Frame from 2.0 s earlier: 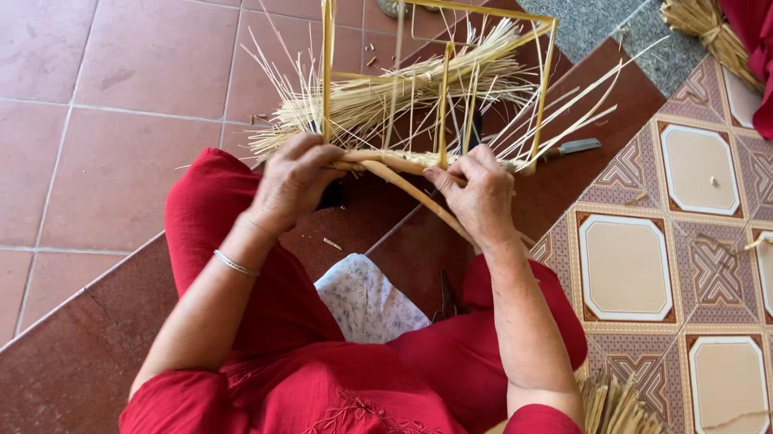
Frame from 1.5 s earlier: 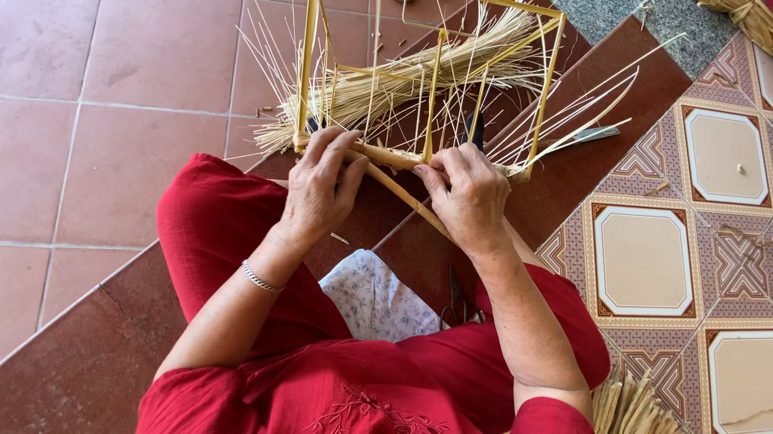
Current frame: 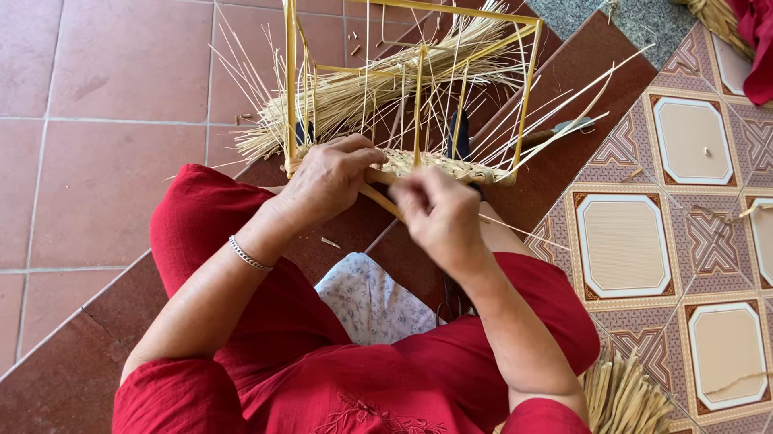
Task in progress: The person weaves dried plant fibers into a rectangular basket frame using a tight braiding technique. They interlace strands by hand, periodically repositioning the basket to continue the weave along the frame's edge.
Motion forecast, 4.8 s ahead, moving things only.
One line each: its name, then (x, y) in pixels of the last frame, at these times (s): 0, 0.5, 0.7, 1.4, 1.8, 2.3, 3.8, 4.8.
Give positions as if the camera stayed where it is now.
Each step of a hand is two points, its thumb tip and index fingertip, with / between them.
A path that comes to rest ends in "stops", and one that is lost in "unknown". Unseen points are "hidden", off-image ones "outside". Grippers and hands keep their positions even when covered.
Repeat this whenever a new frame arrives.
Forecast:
left hand: (365, 165)/(383, 158) (376, 180)/(387, 159) (376, 174)/(379, 161) (379, 175)/(383, 163) (376, 169)/(370, 165) (373, 157)/(370, 138) (399, 160)/(388, 157) (406, 189)/(394, 179)
right hand: (396, 188)/(410, 180) (411, 166)/(419, 163) (386, 198)/(400, 195) (403, 154)/(403, 146) (401, 171)/(431, 178) (415, 198)/(430, 198) (404, 198)/(417, 178) (427, 159)/(430, 161)

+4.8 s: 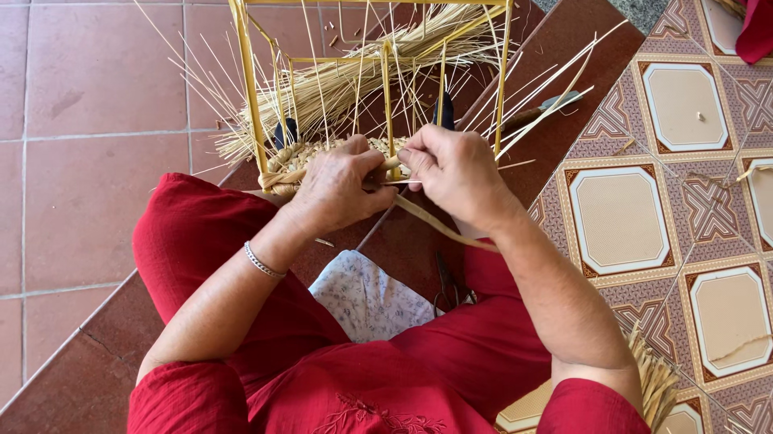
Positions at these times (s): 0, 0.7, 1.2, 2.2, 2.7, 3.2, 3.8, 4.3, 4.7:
rectangular yellow basket frame with woven base: (377, 106) (368, 102) (372, 101) (377, 108) (379, 111) (366, 109) (361, 109) (358, 111) (361, 116)
long dried fiber strand with thin curled tip: hidden hidden hidden hidden (589, 361) (597, 218) (481, 190) (480, 210) (481, 210)
left hand: (386, 187)/(373, 178) (381, 170)/(371, 154) (356, 144)/(347, 140) unknown
right hand: (403, 154)/(407, 156) (385, 158)/(411, 156) (399, 163)/(417, 155) (439, 176)/(443, 166) (597, 329)/(606, 325) (613, 227)/(622, 224) (368, 173)/(391, 173) (380, 217)/(375, 182) (384, 168)/(388, 149)

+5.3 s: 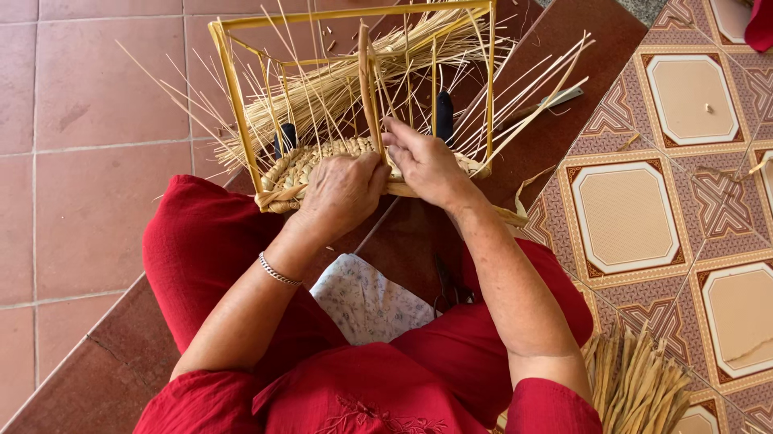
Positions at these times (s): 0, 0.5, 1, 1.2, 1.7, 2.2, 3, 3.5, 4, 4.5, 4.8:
rectangular yellow basket frame with woven base: (365, 118) (359, 119) (365, 103) (366, 97) (357, 96) (352, 93) (358, 97) (352, 104) stops
long dried fiber strand with thin curled tip: (489, 211) (482, 210) (487, 231) (491, 230) (439, 189) (500, 170) (531, 161) (509, 222) (485, 215) (504, 213) (511, 216)
left hand: (386, 169)/(371, 174) (365, 188)/(371, 161) (362, 176)/(373, 160) (367, 168)/(375, 152) (379, 170)/(392, 142) (383, 162)/(394, 114) (396, 162)/(391, 155) (395, 146)/(401, 111) (402, 153)/(398, 130) (415, 146)/(416, 145) (401, 166)/(422, 149)
right hand: (391, 150)/(387, 117) (394, 155)/(403, 151) (405, 177)/(410, 182) (415, 181)/(424, 170) (413, 220)/(437, 194) (446, 138)/(457, 137) (427, 158)/(443, 151) (415, 178)/(423, 190) (455, 147)/(458, 157) (429, 175)/(441, 178) (433, 186)/(438, 179)

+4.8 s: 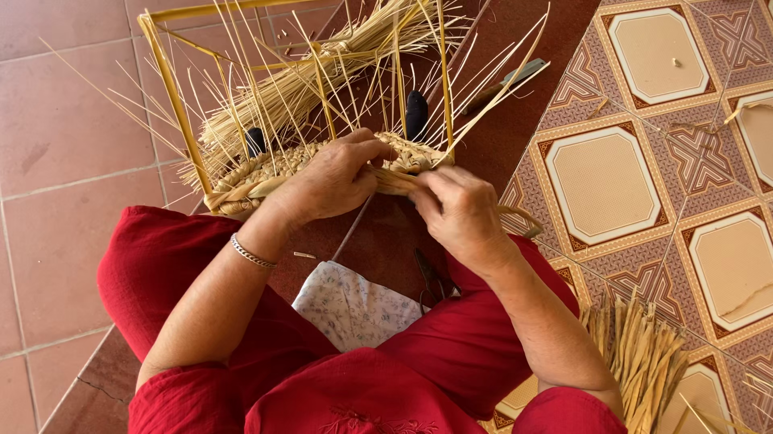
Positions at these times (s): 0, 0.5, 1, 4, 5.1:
rectangular yellow basket frame with woven base: (314, 118) (308, 119) (310, 122) (324, 120) (307, 103)
long dried fiber strand with thin curled tip: (489, 211) (460, 220) (465, 224) (353, 216) (429, 243)
wide flat dried fiber strand: hidden hidden hidden (573, 337) (473, 215)
left hand: (375, 175)/(392, 156) (400, 191)/(380, 175) (389, 180)/(390, 154) (271, 128)/(275, 138) (364, 183)/(362, 171)
right hand: (409, 191)/(413, 183) (419, 164)/(423, 168) (408, 161)/(410, 163) (570, 299)/(576, 305) (399, 169)/(403, 162)

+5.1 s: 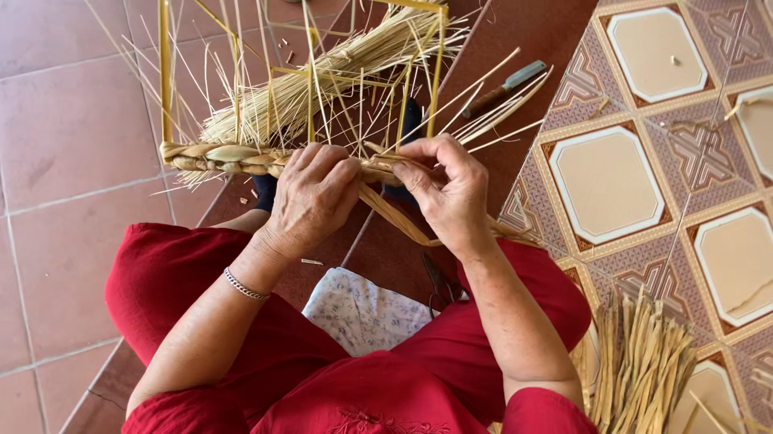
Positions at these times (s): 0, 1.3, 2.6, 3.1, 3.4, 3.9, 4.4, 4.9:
wide flat dried fiber strand: (465, 211) (436, 213) (482, 180) (482, 168) (483, 163) (468, 181) (454, 206) (442, 192)
left hand: (359, 181)/(356, 168) (357, 149)/(357, 137) (372, 188)/(394, 156) (385, 183)/(374, 170) (373, 178)/(378, 154) (371, 168)/(368, 158) (376, 145)/(366, 96) (376, 143)/(381, 127)
right hand: (392, 166)/(396, 159) (382, 166)/(390, 165) (424, 166)/(438, 147) (424, 159)/(445, 156) (426, 163)/(456, 157) (415, 174)/(433, 172) (405, 180)/(419, 187) (382, 207)/(405, 178)

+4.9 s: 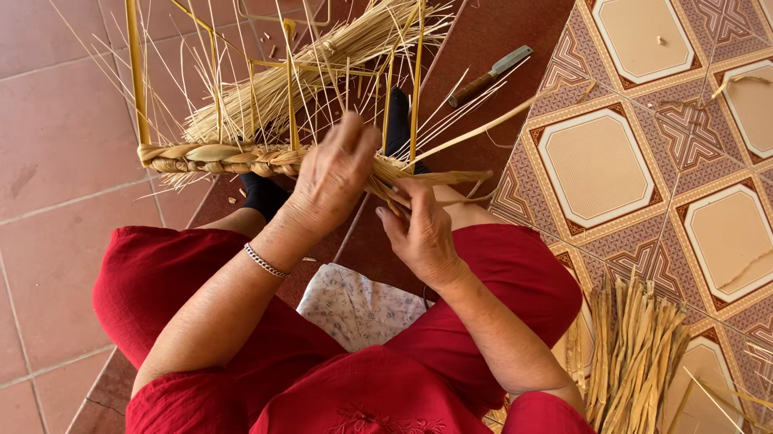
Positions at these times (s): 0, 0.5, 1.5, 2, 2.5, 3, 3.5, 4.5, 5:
rectangular yellow basket frame with woven base: (280, 96) (280, 90) (286, 93) (280, 95) (273, 94) (271, 93) (269, 97) (268, 113) (275, 107)
wide flat dried fiber strand: (435, 193) (439, 176) (464, 215) (422, 190) (419, 186) (424, 205) (452, 196) (421, 68) (381, 69)
left hand: (366, 145)/(371, 129) (374, 182)/(383, 148) (400, 179)/(393, 118) (381, 178)/(376, 160) (378, 140)/(366, 133) (378, 136)/(374, 124) (383, 151)/(390, 114) (382, 164)/(383, 156) (378, 185)/(392, 149)
right hand: (375, 211)/(397, 180) (416, 150)/(416, 142) (412, 154)/(414, 154) (392, 161)/(418, 155) (417, 167)/(434, 168) (426, 222)/(434, 212) (495, 228)/(507, 214) (404, 138)/(387, 130) (411, 128)/(396, 126)

